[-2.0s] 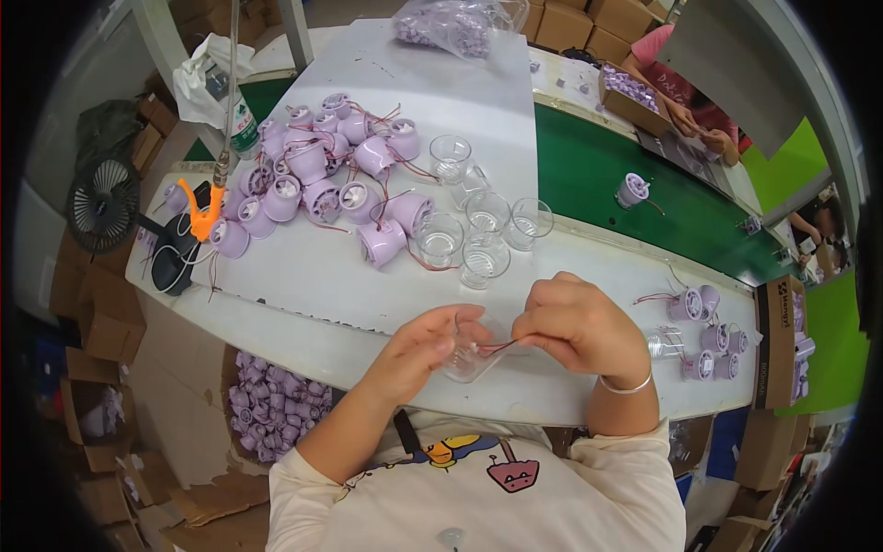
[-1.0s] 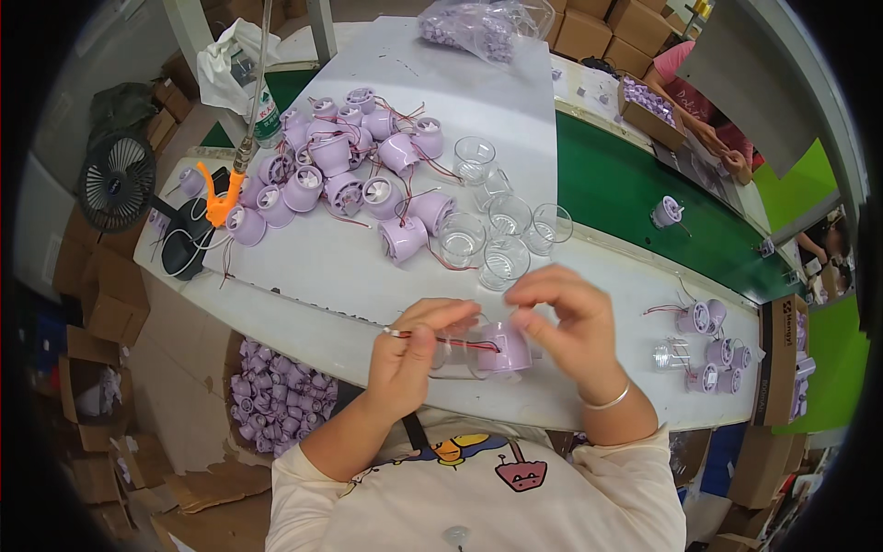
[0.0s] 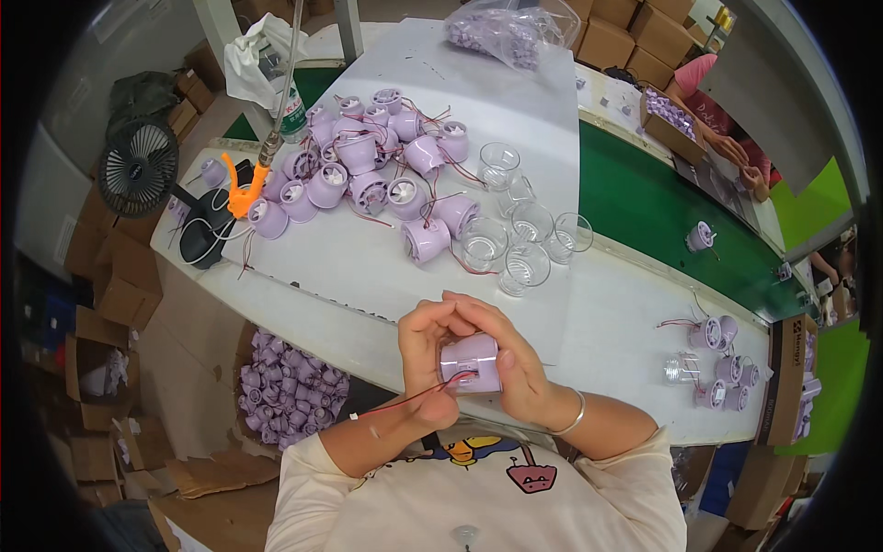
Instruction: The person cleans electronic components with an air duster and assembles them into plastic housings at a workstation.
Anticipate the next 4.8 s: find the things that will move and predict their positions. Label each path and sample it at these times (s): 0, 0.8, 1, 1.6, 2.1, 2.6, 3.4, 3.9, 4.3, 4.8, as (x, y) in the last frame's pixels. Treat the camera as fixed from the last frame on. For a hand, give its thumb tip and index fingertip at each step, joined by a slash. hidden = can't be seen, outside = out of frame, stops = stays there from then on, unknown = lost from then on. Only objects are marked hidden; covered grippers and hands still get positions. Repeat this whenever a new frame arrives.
purple wired housing: (472, 363) (451, 334) (447, 335) (441, 344) (459, 367) (454, 361) (443, 368) (663, 198) (671, 213) hidden
clear plastic cup: (462, 364) (444, 348) (443, 351) (437, 355) (452, 379) (447, 374) (440, 375) (665, 200) (671, 215) hidden
left hand: (433, 428)/(450, 308) (430, 298)/(441, 298) (415, 293)/(439, 291) (464, 340)/(438, 304) (503, 386)/(442, 328) (496, 375)/(444, 321) (458, 351)/(459, 338) outside outside (418, 453)/(412, 470)
right hand: (494, 355)/(457, 306) (474, 364)/(465, 292) (455, 380)/(475, 299) (462, 371)/(478, 326) (472, 387)/(494, 324) (470, 376)/(490, 323) (468, 397)/(480, 324) (664, 200)/(674, 191) (657, 217)/(679, 208) (656, 190)/(687, 181)

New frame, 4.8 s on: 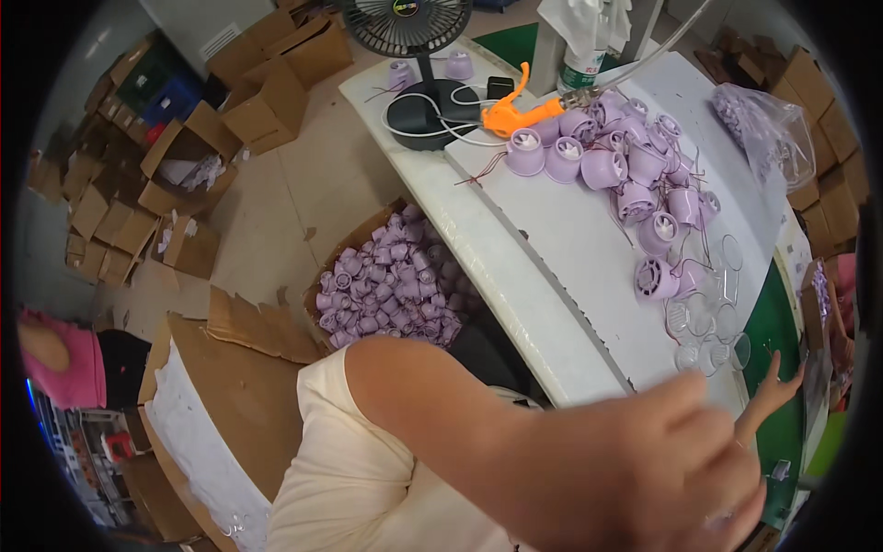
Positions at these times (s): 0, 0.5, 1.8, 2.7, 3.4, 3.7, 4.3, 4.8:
purple wired housing: (524, 152) (524, 152) (641, 442) (642, 442) (659, 440) (652, 436) (645, 415) (681, 420)
clear plastic cup: (713, 357) (713, 357) (670, 381) (682, 388) (686, 396) (690, 404) (722, 410) (704, 416)
left hand: (684, 478)/(742, 485) (481, 188)/(472, 183) (627, 403)/(653, 346) (623, 415)/(654, 355) (623, 411)/(655, 357) (638, 400)/(664, 366) (604, 358)/(652, 350) (611, 374)/(649, 320)
right hand: (780, 353)/(800, 363) (773, 355)/(796, 356) (658, 408)/(661, 403) (660, 397)/(656, 394) (652, 412)/(649, 405) (637, 405)/(640, 393) (666, 373)/(615, 390) (642, 454)/(677, 374)

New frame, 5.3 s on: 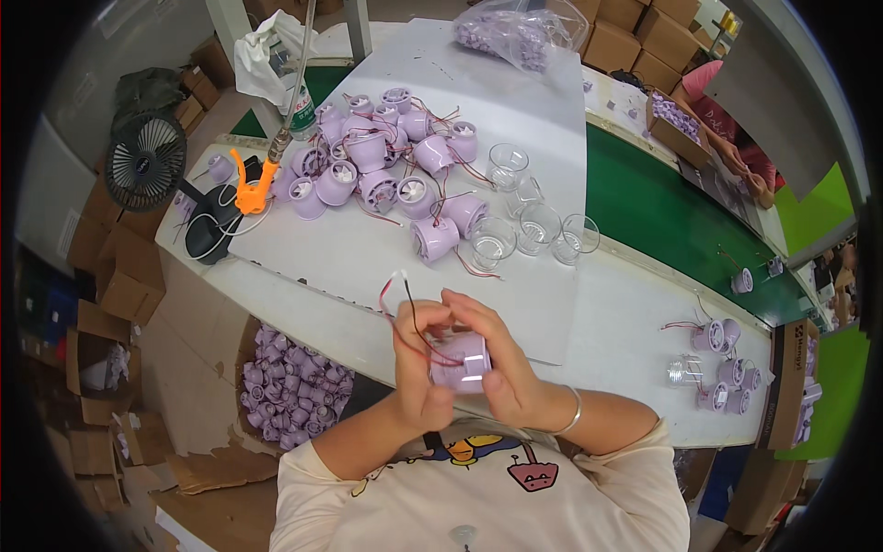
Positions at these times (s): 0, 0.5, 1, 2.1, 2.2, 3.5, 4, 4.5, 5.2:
purple wired housing: (461, 362) (416, 319) (614, 198) (702, 236) stops
clear plastic cup: (454, 362) (418, 325) (611, 205) (699, 240) stops
purple wired housing: (435, 239) (435, 239) (435, 239) (463, 363) (451, 366) (531, 354) (522, 370) (480, 336) (472, 356)
clear plastic cup: (493, 241) (493, 241) (493, 241) (493, 241) (493, 241) (458, 310) (470, 347) (429, 336) (446, 359)
left hand: (453, 377)/(443, 315) (417, 302)/(443, 306) (430, 263)/(419, 254) (385, 369)/(407, 388) (394, 368)/(413, 387) (488, 356)/(440, 280) (493, 385)/(466, 301) (382, 336)/(417, 290) (405, 428)/(421, 291)
right hand: (492, 384)/(462, 302) (532, 306)/(504, 259) (578, 221)/(618, 186) (461, 392)/(447, 331) (455, 398)/(440, 330) (500, 312)/(498, 311) (485, 345)/(483, 340) (482, 364)/(487, 284) (478, 366)/(470, 281)

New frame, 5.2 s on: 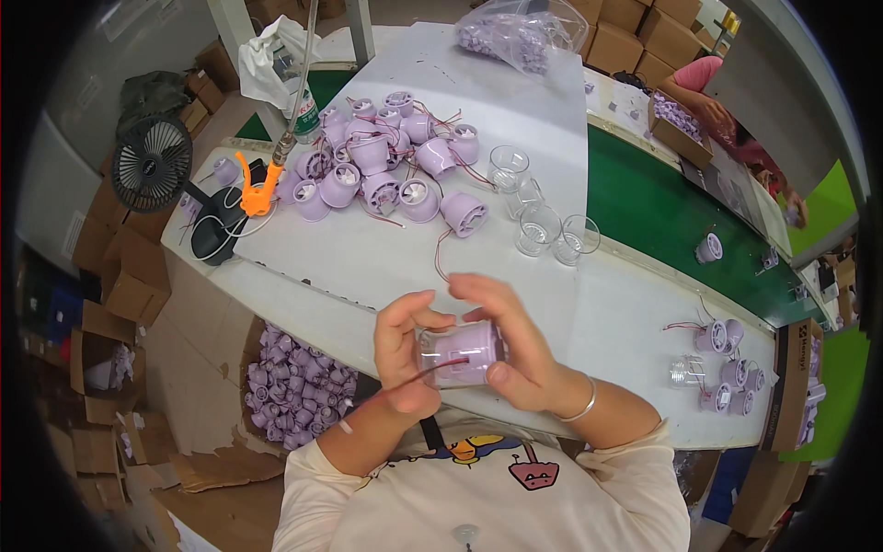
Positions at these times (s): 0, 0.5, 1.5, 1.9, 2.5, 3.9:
purple wired housing: (469, 353) (467, 363) (604, 193) (638, 202) (663, 210) (663, 210)
clear plastic cup: (443, 356) (458, 365) (596, 202) (633, 208) (659, 214) (659, 214)
purple wired housing: (464, 213) (464, 213) (464, 213) (464, 213) (464, 367) (628, 269)
left hand: (403, 425)/(422, 291) (465, 398)/(452, 325) (451, 262)/(454, 261) (444, 253)/(433, 249) (448, 324)/(443, 324) (534, 253)/(505, 217)
right hand: (477, 365)/(470, 281) (481, 346)/(456, 291) (573, 232)/(609, 189) (621, 205)/(653, 189) (445, 349)/(435, 301) (606, 239)/(606, 236)

